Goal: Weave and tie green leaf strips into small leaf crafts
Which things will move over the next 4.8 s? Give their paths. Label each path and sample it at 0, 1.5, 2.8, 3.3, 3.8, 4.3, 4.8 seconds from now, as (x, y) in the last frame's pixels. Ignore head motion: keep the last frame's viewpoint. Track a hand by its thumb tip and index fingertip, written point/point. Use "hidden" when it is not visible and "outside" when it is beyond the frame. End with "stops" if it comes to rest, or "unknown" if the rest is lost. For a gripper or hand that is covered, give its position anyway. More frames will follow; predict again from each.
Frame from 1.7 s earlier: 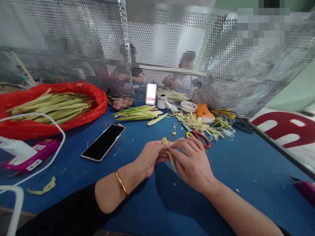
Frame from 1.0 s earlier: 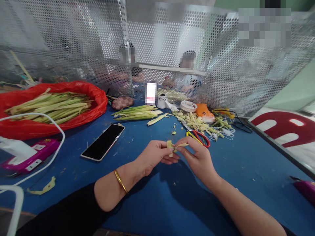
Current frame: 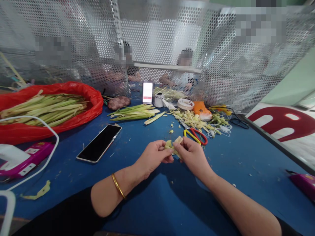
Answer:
woven leaf cross: (172, 146) (167, 141) (170, 146) (170, 147) (171, 149) (172, 150) (175, 156)
left hand: (177, 149)/(174, 151) (171, 145)/(169, 145) (173, 148)/(170, 147) (170, 149)/(167, 146) (172, 151)/(169, 148) (174, 152)/(172, 151) (171, 156)/(175, 157)
right hand: (174, 143)/(180, 150) (174, 149)/(168, 152) (174, 140)/(175, 142) (172, 143)/(171, 144) (174, 146)/(175, 142) (174, 144)/(171, 145) (175, 149)/(175, 152)

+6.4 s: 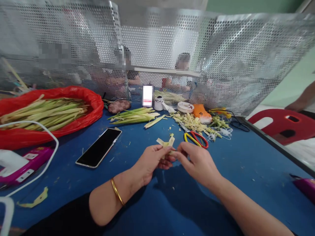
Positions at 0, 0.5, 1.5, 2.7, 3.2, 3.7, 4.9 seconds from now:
woven leaf cross: (168, 146) (166, 145) (167, 146) (176, 162) (175, 164) (180, 168) (174, 158)
left hand: (174, 148)/(175, 153) (170, 146)/(169, 152) (177, 148)/(175, 147) (182, 161)/(177, 163) (184, 167)/(178, 171) (183, 168)/(179, 177) (179, 153)/(183, 162)
right hand: (174, 150)/(181, 157) (174, 150)/(180, 160) (172, 158)/(173, 167) (173, 148)/(176, 154) (171, 155)/(172, 158) (172, 152)/(175, 157) (177, 143)/(176, 148)

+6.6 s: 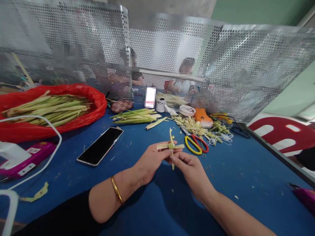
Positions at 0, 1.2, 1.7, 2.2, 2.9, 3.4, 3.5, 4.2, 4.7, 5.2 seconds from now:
woven leaf cross: (171, 147) (171, 147) (173, 150) (172, 151) (176, 162) (177, 171) (178, 171) (178, 161) (174, 163) (174, 163)
left hand: (178, 149)/(178, 143) (174, 148)/(174, 146) (176, 153)/(175, 152) (178, 152)/(174, 156) (180, 157)/(177, 163) (181, 168)/(176, 177) (181, 170)/(177, 179) (184, 157)/(184, 166) (182, 160)/(182, 166) (181, 160)/(182, 164)
right hand: (170, 156)/(171, 166) (176, 151)/(180, 158) (174, 156)/(178, 168) (174, 157)/(177, 168) (180, 150)/(179, 155) (175, 153)/(179, 160) (175, 153)/(179, 160) (188, 138)/(180, 142) (177, 149)/(182, 158) (180, 146)/(179, 150)

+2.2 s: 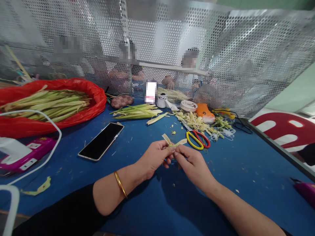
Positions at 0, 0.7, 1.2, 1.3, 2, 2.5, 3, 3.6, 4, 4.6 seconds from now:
woven leaf cross: (173, 146) (178, 157) (179, 165) (180, 166) (179, 156) (175, 158) (175, 158) (173, 142) (172, 144) (176, 153)
left hand: (180, 148)/(175, 151) (182, 152)/(178, 158) (183, 163)/(178, 172) (183, 165)/(178, 174) (185, 152)/(185, 161) (184, 155)/(183, 161) (182, 155)/(183, 160) (178, 147)/(180, 141) (177, 146)/(179, 143) (182, 154)/(180, 159)
right hand: (176, 152)/(178, 163) (181, 146)/(180, 151) (176, 149)/(181, 155) (176, 149)/(181, 155) (190, 133)/(182, 137) (178, 144)/(183, 153) (182, 141)/(180, 145) (171, 153)/(171, 163) (170, 156)/(173, 168) (177, 145)/(178, 152)

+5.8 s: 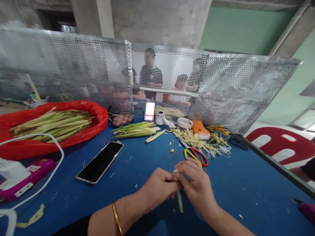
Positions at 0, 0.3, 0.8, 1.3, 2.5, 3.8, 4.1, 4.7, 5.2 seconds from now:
woven leaf cross: (178, 185) (178, 185) (166, 156) (169, 164) (171, 165) (178, 186) (178, 179) (171, 166) (167, 160)
left hand: (178, 185)/(174, 196) (184, 186)/(178, 197) (172, 156)/(170, 152) (177, 165)/(175, 160) (176, 163)/(173, 166) (178, 184)/(175, 196) (183, 173)/(180, 185) (177, 163)/(175, 164) (171, 158)/(173, 157)
right hand: (176, 170)/(175, 178) (175, 170)/(174, 177) (169, 171)/(166, 175) (167, 175)/(169, 189) (177, 165)/(178, 178) (175, 170)/(175, 178) (185, 158)/(179, 158) (176, 167)/(175, 172) (180, 161)/(175, 161)

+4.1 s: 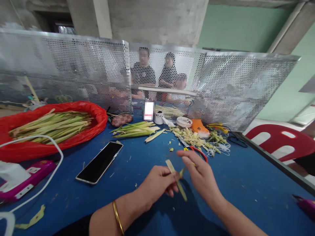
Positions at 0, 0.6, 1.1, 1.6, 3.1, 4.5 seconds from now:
woven leaf cross: (177, 178) (170, 165) (166, 159) (166, 164) (178, 159) (176, 172)
long pale green leaf strip: (155, 135) (155, 135) (155, 135) (155, 135) (162, 129) (184, 150)
left hand: (181, 172)/(179, 183) (176, 162)/(174, 164) (169, 157)/(172, 157) (169, 161)/(173, 160) (156, 137)/(157, 139) (180, 160)/(177, 163)
right hand: (183, 157)/(178, 157) (175, 166)/(174, 172) (178, 160)/(174, 160) (175, 164)/(175, 171) (185, 155)/(181, 152) (176, 162)/(178, 160)

